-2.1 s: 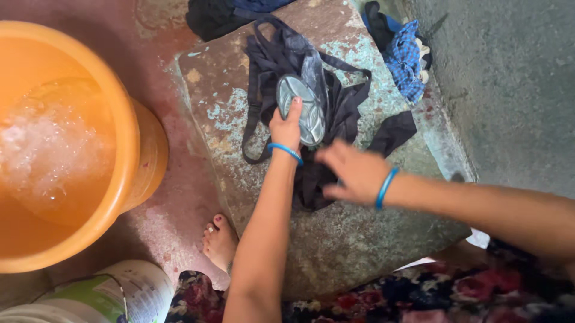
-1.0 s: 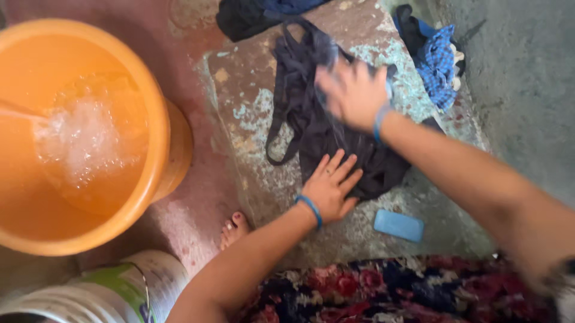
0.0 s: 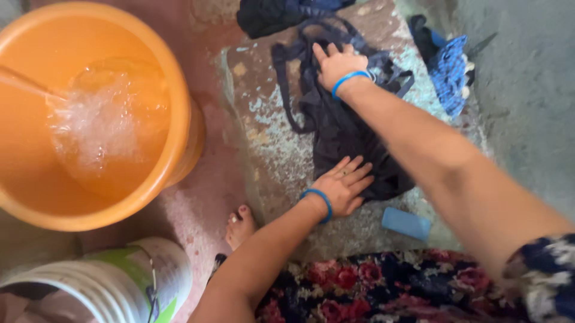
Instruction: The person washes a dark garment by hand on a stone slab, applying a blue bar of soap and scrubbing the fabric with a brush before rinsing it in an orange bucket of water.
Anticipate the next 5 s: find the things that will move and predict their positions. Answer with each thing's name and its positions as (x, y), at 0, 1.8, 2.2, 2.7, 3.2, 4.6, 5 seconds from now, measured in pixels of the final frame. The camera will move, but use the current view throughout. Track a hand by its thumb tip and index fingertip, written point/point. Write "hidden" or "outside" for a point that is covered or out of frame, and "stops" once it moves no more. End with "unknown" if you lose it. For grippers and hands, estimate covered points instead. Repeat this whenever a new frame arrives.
dark garment with straps: (346, 126) (323, 4) (325, 67) (333, 88) (335, 95) (358, 101) (362, 87)
oval scrub brush: (355, 65) hidden (416, 68) (459, 67) (385, 70) (407, 107) (378, 132)
left hand: (360, 203)/(371, 180) (309, 36)/(294, 8) (315, 96)/(304, 91) (367, 177)/(370, 173) (323, 126)/(322, 103) (334, 105)/(328, 105) (315, 87)/(300, 49)
right hand: (310, 84)/(304, 47) (387, 17)/(380, 8) (383, 77)/(363, 51) (407, 63)/(394, 56) (339, 69)/(327, 60) (394, 126)/(372, 95) (373, 141)/(349, 127)

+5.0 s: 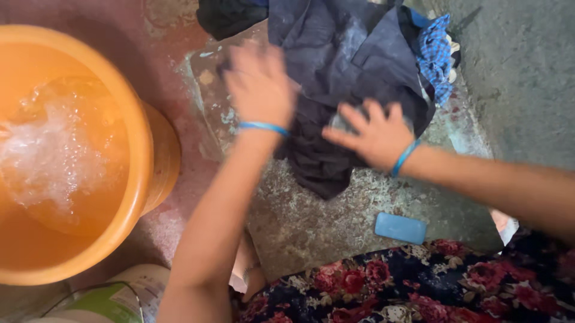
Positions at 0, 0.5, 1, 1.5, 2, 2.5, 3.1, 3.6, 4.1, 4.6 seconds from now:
dark garment with straps: (341, 81) (334, 93) (347, 88) (336, 93) (333, 85) (333, 94) (341, 85) (335, 79) stops
oval scrub brush: (364, 126) (334, 84) (350, 43) (375, 38) (344, 110) (333, 80) (284, 67) (293, 113) (340, 117) (350, 109)
left hand: (292, 86)/(269, 48) (347, 192)/(343, 160) (365, 177)/(361, 174) (322, 166)/(304, 143) (315, 161)/(291, 122) (289, 127)/(246, 106) (262, 122)/(223, 117) (262, 123)/(224, 115) (261, 120)/(236, 105) (259, 120)/(242, 104)
right hand: (360, 136)/(333, 124) (334, 105)/(301, 85) (342, 66)/(321, 28) (353, 51)/(343, 11) (346, 132)/(316, 110) (329, 90)/(305, 64) (270, 73)/(255, 51) (284, 115)/(260, 97) (335, 131)/(313, 114) (341, 121)/(323, 94)

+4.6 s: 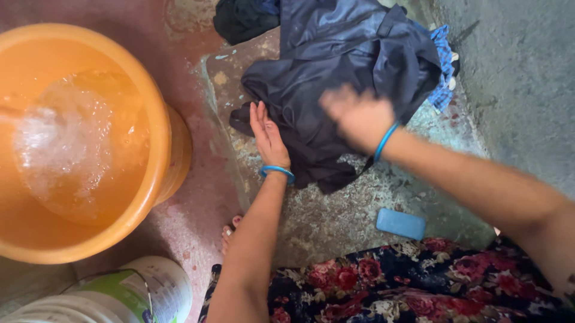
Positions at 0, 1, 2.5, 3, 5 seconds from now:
dark garment with straps: (341, 81) (333, 88) (345, 101) (331, 114) (324, 99)
oval scrub brush: (355, 112) (403, 66) (361, 160) (358, 108) (377, 84)
left hand: (268, 121)/(251, 105) (282, 119)/(275, 101) (344, 103)/(330, 77) (330, 160)/(327, 153) outside/(299, 3)
right hand: (345, 124)/(329, 97) (380, 68)/(371, 40) (361, 174)/(338, 144) (353, 115)/(339, 94) (380, 79)/(380, 53)

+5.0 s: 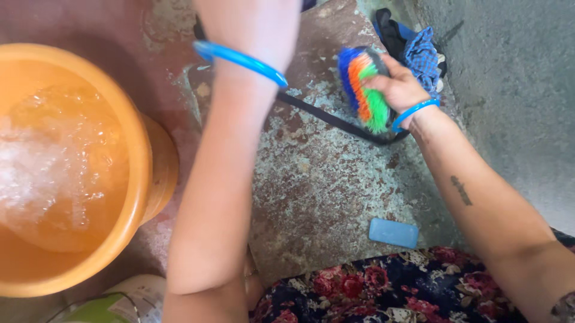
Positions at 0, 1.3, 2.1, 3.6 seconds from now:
dark garment with straps: (310, 108) (283, 105) (286, 121) (289, 114)
oval scrub brush: (365, 88) (290, 155) (312, 82) (299, 157)
left hand: (286, 4)/(279, 11) (353, 205)/(350, 201) (309, 123)/(254, 104) (236, 120)/(245, 105)
right hand: (367, 83)/(366, 56) (284, 146)/(262, 142) (302, 94)/(293, 72) (295, 149)/(276, 128)

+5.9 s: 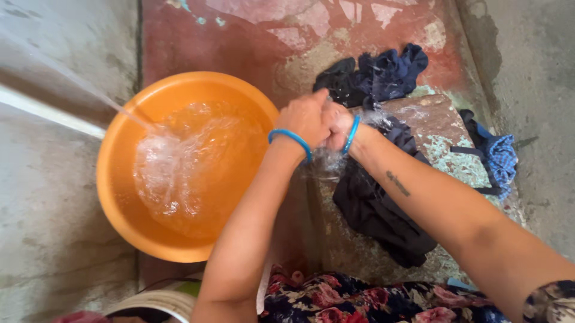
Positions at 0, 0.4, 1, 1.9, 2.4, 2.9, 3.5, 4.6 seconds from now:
orange plastic bucket: (190, 167) (190, 167) (209, 167) (204, 166) (202, 165) (201, 163) (212, 196) (249, 199)
white pail of colorful laundry: (157, 307) (157, 307) (157, 307) (157, 307) (157, 307) (157, 307) (157, 307) outside
left hand: (323, 113)/(320, 99) outside (50, 44)/(47, 43) (44, 35)/(25, 22) (40, 41)/(7, 19) unknown
right hand: (307, 103)/(296, 110) (144, 101)/(128, 82) (245, 254)/(231, 243) (241, 254)/(228, 243) (240, 255)/(227, 243) (236, 245)/(231, 241) (272, 240)/(273, 238) (296, 237)/(278, 224)

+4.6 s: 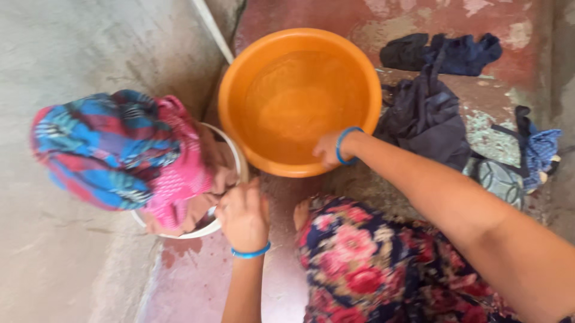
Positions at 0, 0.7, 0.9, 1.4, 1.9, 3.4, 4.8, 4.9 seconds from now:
dark garment with straps: (427, 121) (427, 121) (427, 121) (427, 121) (427, 121) (422, 137) (421, 123) (418, 124)
orange plastic bucket: (299, 102) (297, 104) (297, 104) (297, 104) (282, 113) (276, 125) stops
white pail of colorful laundry: (175, 179) (183, 191) (187, 198) (170, 193) stops
left hand: (269, 198)/(260, 181) (222, 243)/(215, 240) (213, 258)/(203, 260) (269, 229)/(267, 213) (269, 187)/(274, 182) (309, 102)/(321, 114) (376, 126)/(389, 133) (417, 142)/(420, 133)
right hand: (321, 164)/(310, 152) (258, 212)/(257, 210) (253, 236)/(253, 232) (295, 138)/(287, 133) (361, 170)/(365, 144) (386, 180)/(391, 157) (390, 159)/(394, 144) (394, 159)/(398, 144)

